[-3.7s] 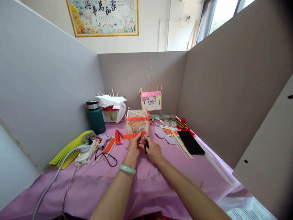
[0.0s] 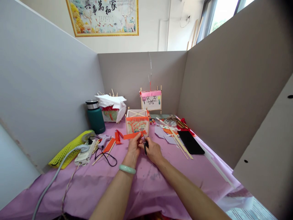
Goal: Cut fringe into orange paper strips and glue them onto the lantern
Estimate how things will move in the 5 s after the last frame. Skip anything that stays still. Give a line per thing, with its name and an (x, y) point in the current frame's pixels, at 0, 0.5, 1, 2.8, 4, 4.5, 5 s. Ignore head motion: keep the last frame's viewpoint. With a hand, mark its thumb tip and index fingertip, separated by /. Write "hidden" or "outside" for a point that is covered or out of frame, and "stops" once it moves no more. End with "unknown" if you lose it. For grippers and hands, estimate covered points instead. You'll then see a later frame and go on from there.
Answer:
black-handled scissors: (145, 143) (144, 144) (144, 144) (145, 143) (143, 142) (139, 140) (142, 141)
left hand: (141, 132)/(139, 137) (139, 131)/(138, 137) (140, 131)/(139, 137) (142, 132)/(139, 137) (140, 130)/(138, 134) (136, 133)/(138, 132) (140, 132)/(139, 136)
right hand: (142, 143)/(144, 141) (140, 145)/(142, 142) (140, 145)/(142, 142) (141, 143)/(143, 141) (137, 145)/(142, 139) (135, 143)/(140, 136) (137, 144)/(141, 138)

